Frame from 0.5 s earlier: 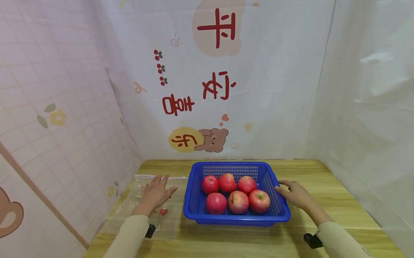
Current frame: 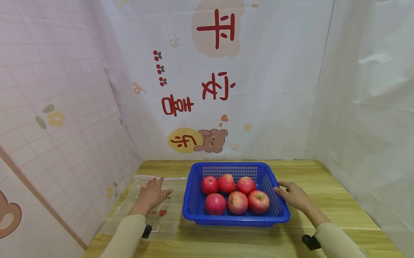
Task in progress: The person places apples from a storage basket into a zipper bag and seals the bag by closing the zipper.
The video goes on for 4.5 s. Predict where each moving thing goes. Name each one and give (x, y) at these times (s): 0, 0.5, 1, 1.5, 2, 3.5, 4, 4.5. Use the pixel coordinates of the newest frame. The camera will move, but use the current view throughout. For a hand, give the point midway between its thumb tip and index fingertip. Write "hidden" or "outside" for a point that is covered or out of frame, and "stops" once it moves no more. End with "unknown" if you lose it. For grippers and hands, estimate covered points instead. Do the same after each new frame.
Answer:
clear plastic zipper bag: (148, 206) (148, 206) (148, 206) (148, 206) (148, 206) (154, 206) (156, 205) (156, 197)
left hand: (166, 185) (164, 185) (163, 186) (157, 188) (144, 187) (134, 196) (134, 197) unknown

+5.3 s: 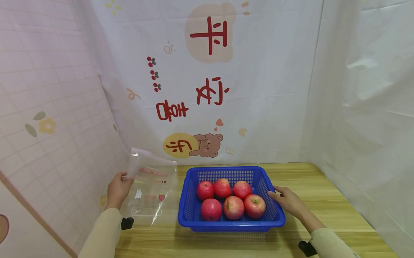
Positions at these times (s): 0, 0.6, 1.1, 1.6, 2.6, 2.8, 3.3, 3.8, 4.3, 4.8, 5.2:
clear plastic zipper bag: (150, 189) (153, 179) (153, 177) (157, 173) (165, 177) (166, 178) (167, 180) (168, 180) (173, 182) (177, 183) (176, 188)
left hand: (127, 177) (129, 171) (129, 173) (134, 175) (152, 186) (155, 188) (158, 195) (161, 200) (168, 203) (171, 204) (161, 181)
right hand: (271, 191) (271, 192) (271, 191) (272, 191) (273, 189) (272, 182) (249, 165) (203, 159) (181, 159) (187, 166) (189, 167)

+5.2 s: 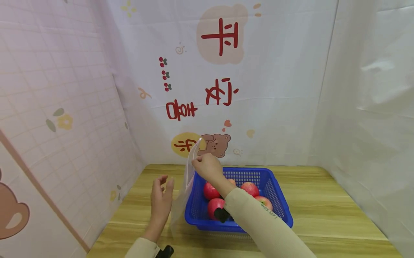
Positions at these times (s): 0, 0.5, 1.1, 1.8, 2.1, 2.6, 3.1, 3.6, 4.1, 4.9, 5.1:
left hand: (169, 179) (181, 157) (179, 170) (176, 177) (167, 168) (179, 175) (169, 172) (173, 175) (177, 172) (175, 175) (176, 179)
right hand: (198, 166) (194, 167) (199, 174) (201, 185) (208, 192) (203, 188) (216, 191) stops

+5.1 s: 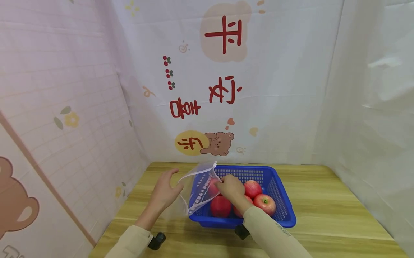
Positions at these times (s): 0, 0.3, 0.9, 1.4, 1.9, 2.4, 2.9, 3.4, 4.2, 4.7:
clear plastic zipper bag: (191, 189) (192, 189) (192, 189) (192, 186) (192, 183) (190, 181) (188, 181) (185, 180) stops
left hand: (180, 177) (177, 180) (177, 190) (178, 177) (179, 172) (177, 171) (175, 170) (172, 171) stops
right hand: (219, 188) (219, 188) (218, 187) (212, 187) (216, 184) (233, 180) (253, 183) (255, 190) (245, 200) (240, 206)

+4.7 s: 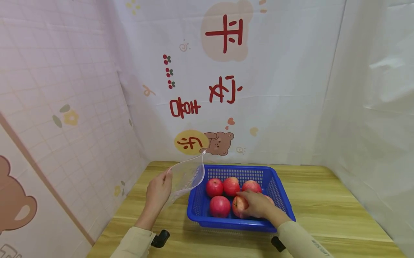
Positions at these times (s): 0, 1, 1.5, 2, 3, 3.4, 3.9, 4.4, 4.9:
clear plastic zipper bag: (184, 180) (187, 180) (190, 180) (193, 182) stops
red-yellow apple: (242, 206) (240, 199) (236, 188) (233, 181) (221, 170) (214, 168) (209, 171) (208, 171) (204, 170)
left hand: (170, 170) (174, 171) (178, 172) (182, 175) (187, 175) stops
right hand: (239, 206) (239, 200) (237, 185) (234, 177) (221, 166) (215, 165) (210, 167) (208, 167) (204, 167)

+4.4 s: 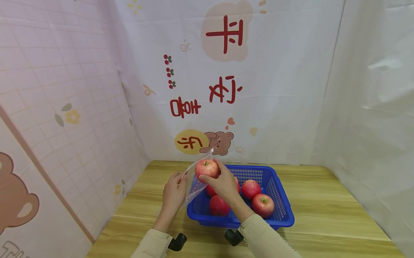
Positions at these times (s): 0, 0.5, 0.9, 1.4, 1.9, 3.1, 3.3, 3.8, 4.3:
clear plastic zipper bag: (191, 182) (193, 183) (192, 185) (192, 185) (193, 187) (185, 182) (185, 182) (178, 185) (175, 185)
red-yellow apple: (207, 171) (203, 170) (201, 177) (199, 180) (197, 183) (171, 203) stops
left hand: (185, 175) (186, 175) (185, 174) (186, 173) (186, 174) (173, 170) (172, 170) (167, 170) (164, 170)
right hand: (208, 167) (203, 167) (200, 174) (198, 178) (196, 181) (205, 172) (210, 173) (223, 173) (230, 176)

